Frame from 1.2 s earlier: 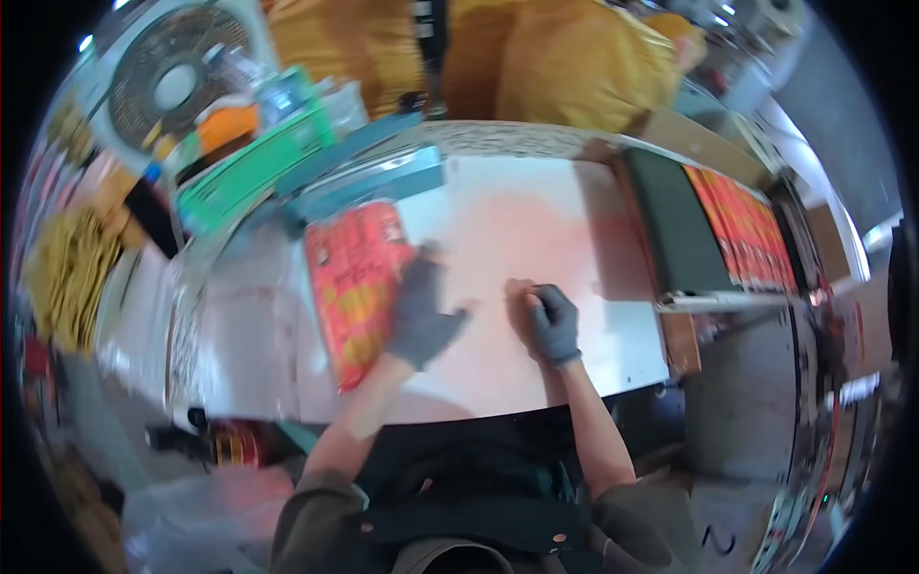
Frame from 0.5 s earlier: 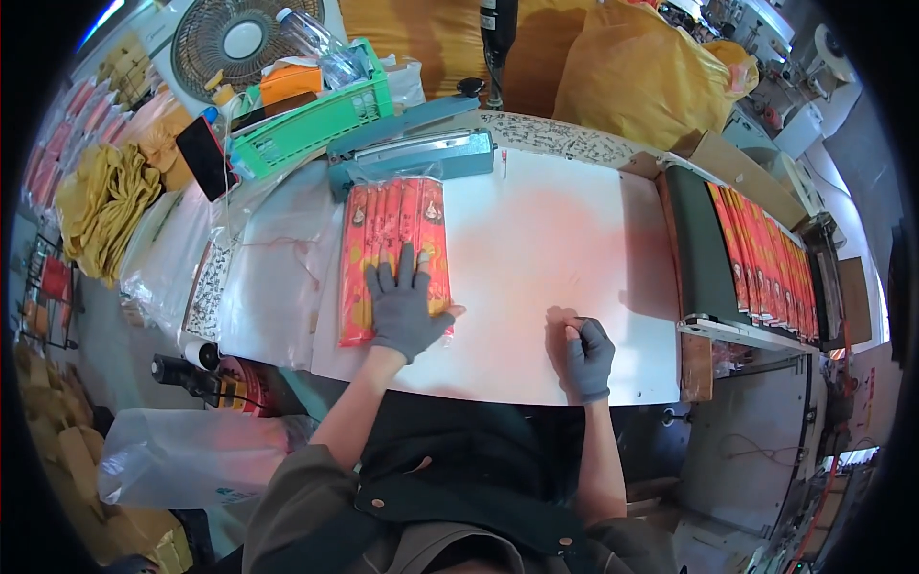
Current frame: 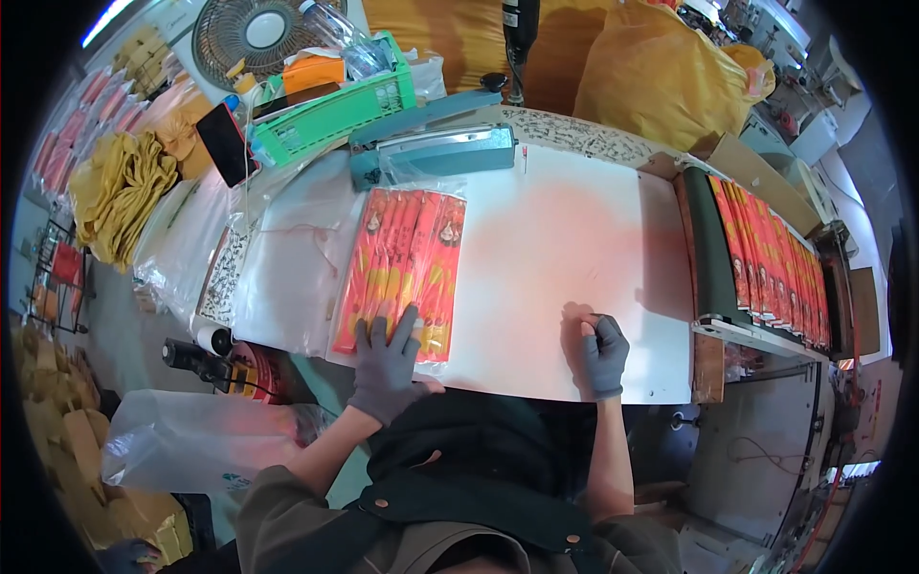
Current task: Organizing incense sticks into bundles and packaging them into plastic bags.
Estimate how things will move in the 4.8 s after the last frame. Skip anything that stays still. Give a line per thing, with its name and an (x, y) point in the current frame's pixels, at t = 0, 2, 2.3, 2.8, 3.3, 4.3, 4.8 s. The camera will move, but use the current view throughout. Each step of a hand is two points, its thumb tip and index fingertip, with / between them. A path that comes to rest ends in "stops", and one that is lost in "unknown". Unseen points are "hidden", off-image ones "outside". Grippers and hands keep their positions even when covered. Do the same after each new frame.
bundle of red incense packets: (771, 261) (708, 222) (646, 228) (617, 227) (617, 231) (360, 472) (395, 456)
small clear plastic bag: hidden hidden hidden hidden hidden (299, 289) (393, 294)
left hand: (440, 386)/(410, 325) (588, 214)/(569, 183) (593, 210)/(565, 183) (582, 192)/(578, 194) (592, 269)/(565, 148) (276, 286)/(269, 285) (381, 294)/(384, 290)
right hand: (586, 325)/(583, 322) (688, 222)/(698, 224) (655, 206)/(675, 220) (590, 202)/(592, 181) (594, 258)/(668, 144) (465, 325)/(458, 328) (466, 325)/(460, 316)

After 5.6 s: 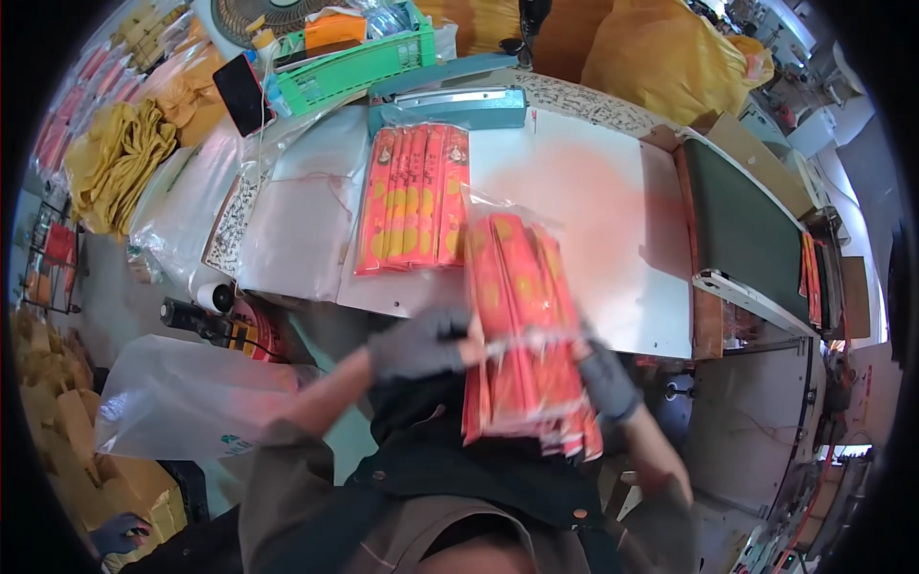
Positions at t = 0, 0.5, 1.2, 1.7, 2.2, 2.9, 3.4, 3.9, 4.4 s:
bagged pack of red incense packets: (415, 198) (415, 198) (415, 198) (415, 198) (415, 198) (309, 303) hidden hidden hidden
bundle of red incense packets: (523, 330) (573, 200) (465, 208) (450, 176) (435, 194) (347, 233) (90, 353) (205, 416) (214, 391)
small clear plastic bag: (517, 280) (581, 188) (464, 195) (449, 170) (435, 187) (340, 225) (94, 355) (200, 415) (214, 391)
large translucent plastic bag: (201, 399) (201, 399) (201, 399) (201, 399) (201, 399) (201, 399) (224, 390) (200, 402) (201, 390)
left hand: (480, 351)/(468, 355) (541, 136)/(556, 119) (469, 157)/(463, 162) (428, 130)/(436, 137) (415, 137)/(388, 141) (164, 306)/(168, 300) (130, 447)/(113, 432) (111, 444)/(98, 426) (105, 428)/(93, 412)
right hand: (561, 356)/(556, 330) (680, 175)/(697, 162) (484, 52)/(512, 27) (508, 60)/(508, 69) (475, 123)/(499, 92) (378, 217)/(352, 216) (63, 277)/(65, 280) (183, 410)/(182, 399) (195, 378)/(189, 374)

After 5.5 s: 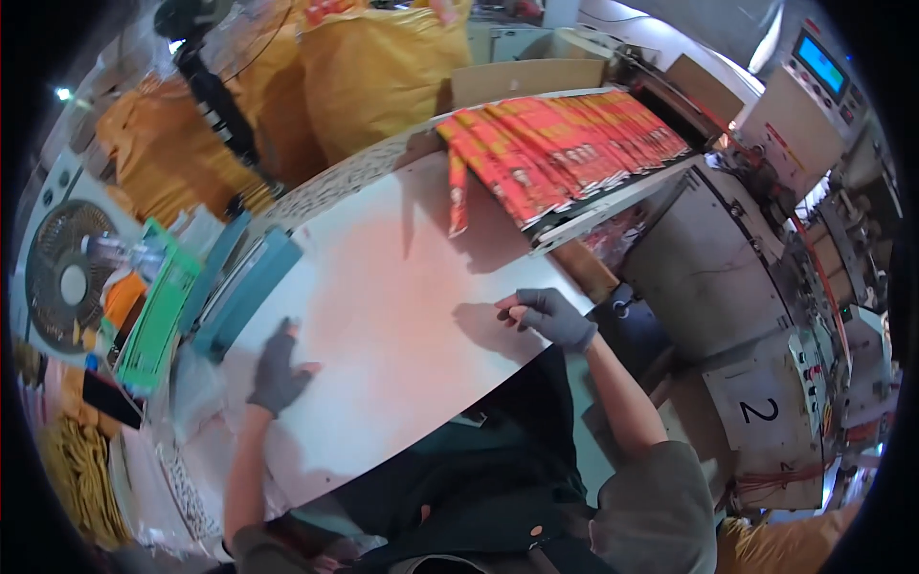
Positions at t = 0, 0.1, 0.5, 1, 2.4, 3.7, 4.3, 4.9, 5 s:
bundle of red incense packets: (560, 151) (560, 151) (538, 180) (520, 191) (318, 234) (396, 492) (406, 494) (386, 455) (274, 438)
small clear plastic bag: hidden hidden hidden hidden hidden (225, 464) (278, 446) (343, 427) (273, 454)
left hand: (304, 365)/(286, 324) (349, 336)/(327, 298) (366, 289)/(347, 267) (384, 271)/(363, 247) (333, 263)/(289, 204) (206, 477)/(220, 480) (330, 423)/(330, 430) (303, 470)/(302, 467) (196, 412)/(193, 408)
right hand: (515, 301)/(502, 297) (547, 246)/(533, 243) (623, 123)/(646, 119) (604, 133)/(618, 135) (340, 266)/(335, 164) (333, 423)/(329, 426) (346, 416)/(324, 399) (440, 406)/(417, 386) (395, 343)/(386, 338)

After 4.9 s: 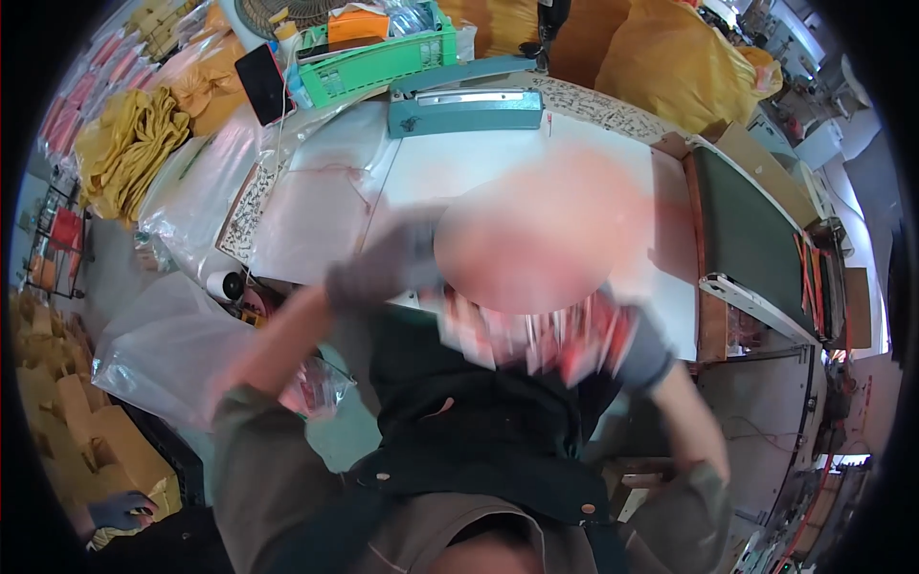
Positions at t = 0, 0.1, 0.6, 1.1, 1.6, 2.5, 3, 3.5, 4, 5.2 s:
teal heat sealer: (465, 102) (465, 102) (454, 101) (444, 100) (444, 106) (462, 101) stops
bundle of red incense packets: (531, 309) (520, 203) (494, 194) (468, 190) (459, 167) (418, 204) (440, 193) stops
small clear plastic bag: (520, 258) (517, 210) (498, 187) (468, 179) (458, 162) (420, 199) (442, 189) stops
left hand: (438, 265)/(433, 264) (433, 130)/(421, 128) (493, 139)/(512, 105) (468, 138)/(465, 137) (445, 124)/(447, 122) (408, 145)/(402, 113) (518, 230)/(516, 203) (525, 215)/(518, 186) (521, 208)/(514, 181) (499, 209)/(485, 186)
right hand: (573, 314)/(565, 287) (617, 236)/(616, 227) (516, 172)/(522, 136) (497, 33)/(512, 23) (501, 70)/(507, 72) (549, 273)/(567, 250) (532, 278)/(544, 259) (536, 273)/(544, 265) (527, 270)/(531, 265) (662, 375)/(651, 366)

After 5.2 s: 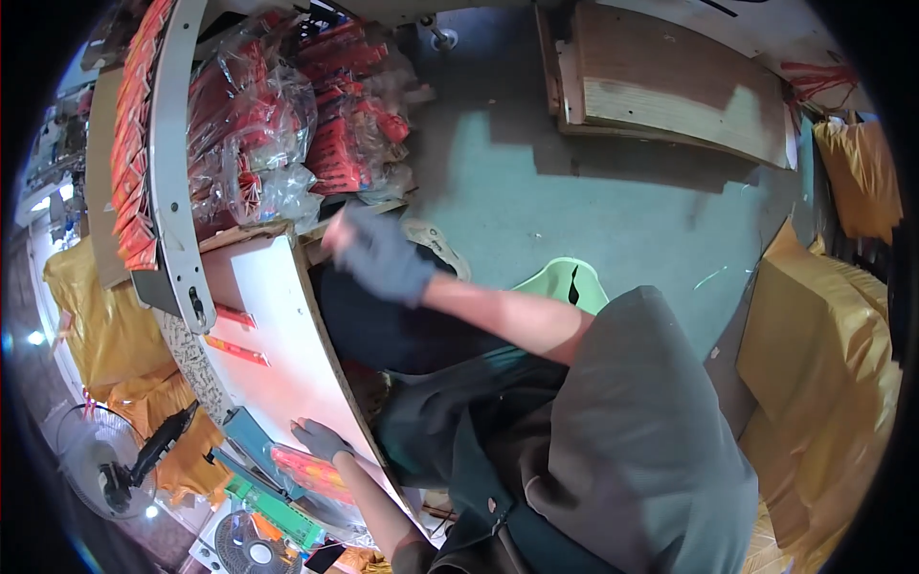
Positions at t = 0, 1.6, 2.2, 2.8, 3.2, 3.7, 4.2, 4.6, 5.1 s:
bagged pack of red incense packets: hidden hidden (385, 118) (366, 93) (388, 101) (398, 111) (356, 126) (379, 105) hidden
right hand: (332, 237)/(332, 247) (336, 171)/(345, 166) (392, 117)/(396, 115) (372, 90)/(380, 87) (395, 58)/(403, 63) (402, 94)/(416, 77) (353, 144)/(357, 122) (388, 111)/(393, 107) (387, 94)/(397, 79)

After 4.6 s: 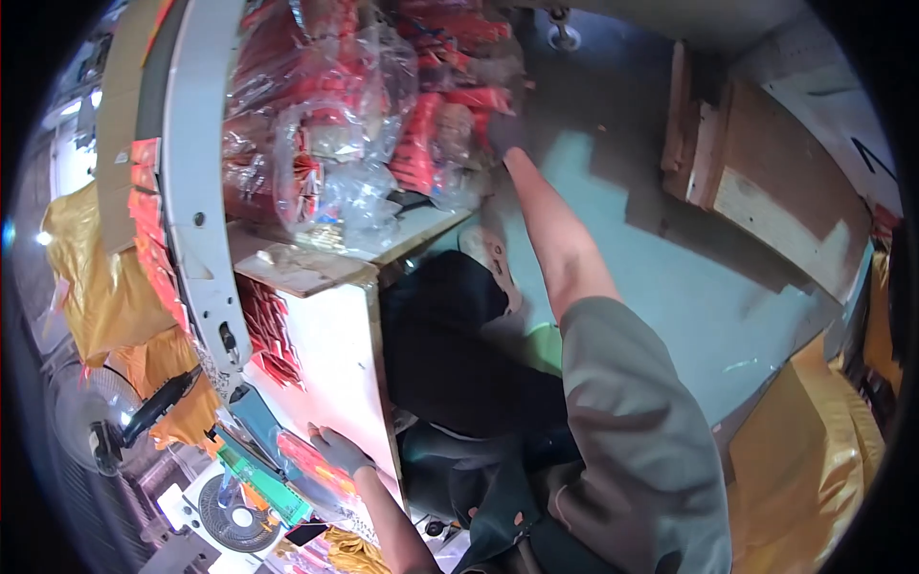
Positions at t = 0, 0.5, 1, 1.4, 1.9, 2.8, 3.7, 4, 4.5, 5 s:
bundle of red incense packets: (267, 330) (267, 330) (200, 309) (263, 303) (343, 366) (288, 498) (421, 476) (434, 463) (426, 467) (405, 447)
small clear plastic bag: hidden hidden hidden hidden hidden hidden (381, 500) (342, 506) (332, 496) (338, 483)
left hand: (318, 430)/(309, 423) (305, 404)/(294, 397) (288, 376)/(271, 372) (262, 358)/(247, 362) (311, 419)/(308, 390) (307, 541)/(248, 510) (379, 510)/(382, 508) (351, 499)/(348, 497) (352, 491)/(352, 493) (384, 521)/(388, 520)
right hand: (481, 110)/(485, 106) (485, 91)/(499, 76) (165, 232)/(145, 174) (230, 342)/(202, 297) (296, 401)/(288, 333) (295, 564)/(220, 511) (347, 490)/(355, 486) (353, 494)/(352, 488) (330, 488)/(316, 458) (386, 490)/(375, 467)

